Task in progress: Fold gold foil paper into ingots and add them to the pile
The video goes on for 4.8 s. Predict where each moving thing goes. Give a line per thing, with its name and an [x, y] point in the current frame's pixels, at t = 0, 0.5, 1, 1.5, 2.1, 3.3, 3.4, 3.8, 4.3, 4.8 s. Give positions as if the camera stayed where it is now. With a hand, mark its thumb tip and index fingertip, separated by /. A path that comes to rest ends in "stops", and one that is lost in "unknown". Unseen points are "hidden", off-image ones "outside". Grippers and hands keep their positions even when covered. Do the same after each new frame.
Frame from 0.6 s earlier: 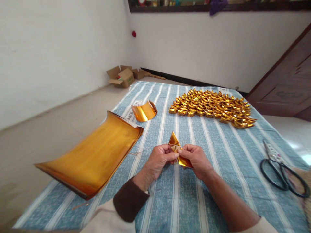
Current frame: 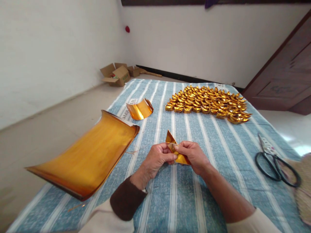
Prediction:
small folded gold foil piece: [175, 150] [176, 151] [175, 151] [175, 150] [177, 155] [176, 154] [176, 154] [178, 156] [183, 160] [183, 160]
left hand: [179, 157]/[176, 152] [177, 157]/[176, 151] [177, 156]/[175, 151] [177, 157]/[175, 151] [179, 163]/[178, 157] [174, 147]/[174, 148] [174, 147]/[174, 146] [176, 149]/[177, 146] [178, 153]/[177, 152] [180, 156]/[180, 158]
right hand: [174, 147]/[179, 153] [176, 144]/[185, 156] [177, 147]/[180, 154] [177, 147]/[180, 153] [175, 148]/[179, 153] [175, 148]/[178, 152] [175, 148]/[178, 152] [176, 148]/[180, 152] [179, 153]/[182, 155] [177, 152]/[179, 155]

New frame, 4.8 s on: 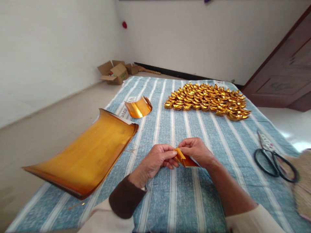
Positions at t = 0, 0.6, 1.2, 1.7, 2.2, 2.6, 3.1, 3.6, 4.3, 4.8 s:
small folded gold foil piece: [182, 157] [183, 157] [182, 159] [181, 160] [181, 160] [180, 157] [178, 149] [177, 149] stops
left hand: [179, 154]/[179, 156] [178, 152]/[177, 155] [177, 149]/[178, 156] [177, 150]/[175, 156] [177, 149]/[174, 156] [176, 147]/[175, 154] [173, 145]/[172, 150] [173, 144]/[173, 149] [172, 142]/[170, 150] [172, 142]/[170, 151]
right hand: [177, 150]/[178, 153] [176, 150]/[176, 152] [176, 151]/[178, 153] [175, 153]/[178, 155] [175, 153]/[177, 154] [176, 152]/[176, 154] [180, 160]/[175, 144] [180, 146]/[174, 146] [183, 143]/[175, 148] [177, 152]/[175, 149]

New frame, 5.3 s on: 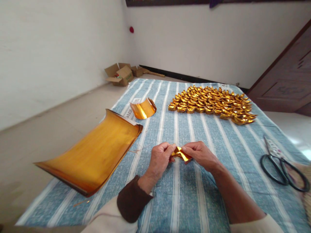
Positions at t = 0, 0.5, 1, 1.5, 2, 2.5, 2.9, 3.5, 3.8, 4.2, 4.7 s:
small folded gold foil piece: [180, 153] [179, 155] [182, 151] [182, 152] [182, 156] [179, 154] [181, 158] [180, 154] [184, 157] [184, 161] [183, 168]
left hand: [176, 145]/[175, 154] [177, 145]/[176, 153] [177, 150]/[177, 154] [177, 148]/[176, 154] [179, 149]/[179, 151] [178, 147]/[177, 152] [180, 151]/[179, 155] [179, 152]/[177, 157] [180, 156]/[179, 163] [180, 163]/[180, 168] [184, 175]/[180, 176]
right hand: [180, 146]/[186, 160] [178, 150]/[181, 157] [181, 147]/[183, 155] [181, 146]/[184, 155] [179, 150]/[184, 159] [177, 150]/[180, 157] [179, 153]/[185, 161] [184, 151]/[183, 152] [181, 163]/[180, 159] [175, 171]/[178, 167] [177, 180]/[178, 177]

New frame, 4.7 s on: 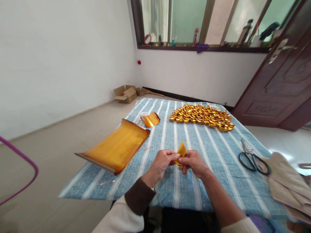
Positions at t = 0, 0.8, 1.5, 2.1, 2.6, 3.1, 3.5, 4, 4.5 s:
left hand: [181, 156]/[179, 159] [180, 157]/[176, 161] [180, 149]/[181, 153] [179, 154]/[178, 157] [176, 155]/[179, 157] [178, 158]/[180, 156] stops
right hand: [177, 160]/[178, 161] [177, 163]/[180, 165] [182, 148]/[181, 149] [182, 156]/[181, 161] [181, 160]/[178, 160] [179, 161]/[177, 162] [178, 159]/[175, 160] [178, 157]/[177, 160] [178, 155]/[179, 160]

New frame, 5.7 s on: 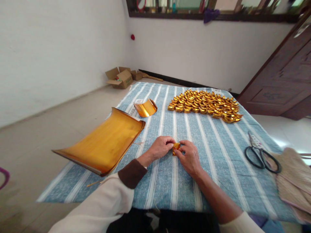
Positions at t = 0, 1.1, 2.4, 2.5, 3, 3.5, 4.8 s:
left hand: [172, 146]/[177, 147] [174, 147]/[175, 145] [177, 143]/[177, 142] [177, 143]/[177, 143] [177, 144]/[177, 144] [177, 146]/[176, 144] [175, 141]/[172, 139]
right hand: [176, 150]/[177, 155] [176, 149]/[176, 153] [181, 144]/[181, 150] [181, 144]/[181, 151] [178, 146]/[178, 151] [177, 146]/[178, 151] [180, 142]/[179, 148]

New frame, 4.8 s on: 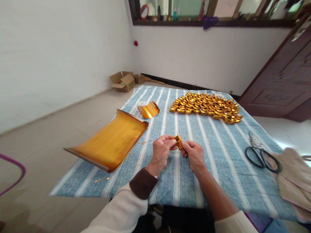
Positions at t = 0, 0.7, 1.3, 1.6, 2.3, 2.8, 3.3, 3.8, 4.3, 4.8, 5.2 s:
right hand: [182, 141]/[181, 147] [181, 144]/[182, 141] [181, 146]/[182, 149] [181, 148]/[183, 151] [180, 144]/[180, 148] [179, 143]/[182, 148] [180, 142]/[180, 148] [184, 144]/[184, 149] [183, 145]/[182, 150] [180, 143]/[180, 146] [179, 143]/[179, 146]

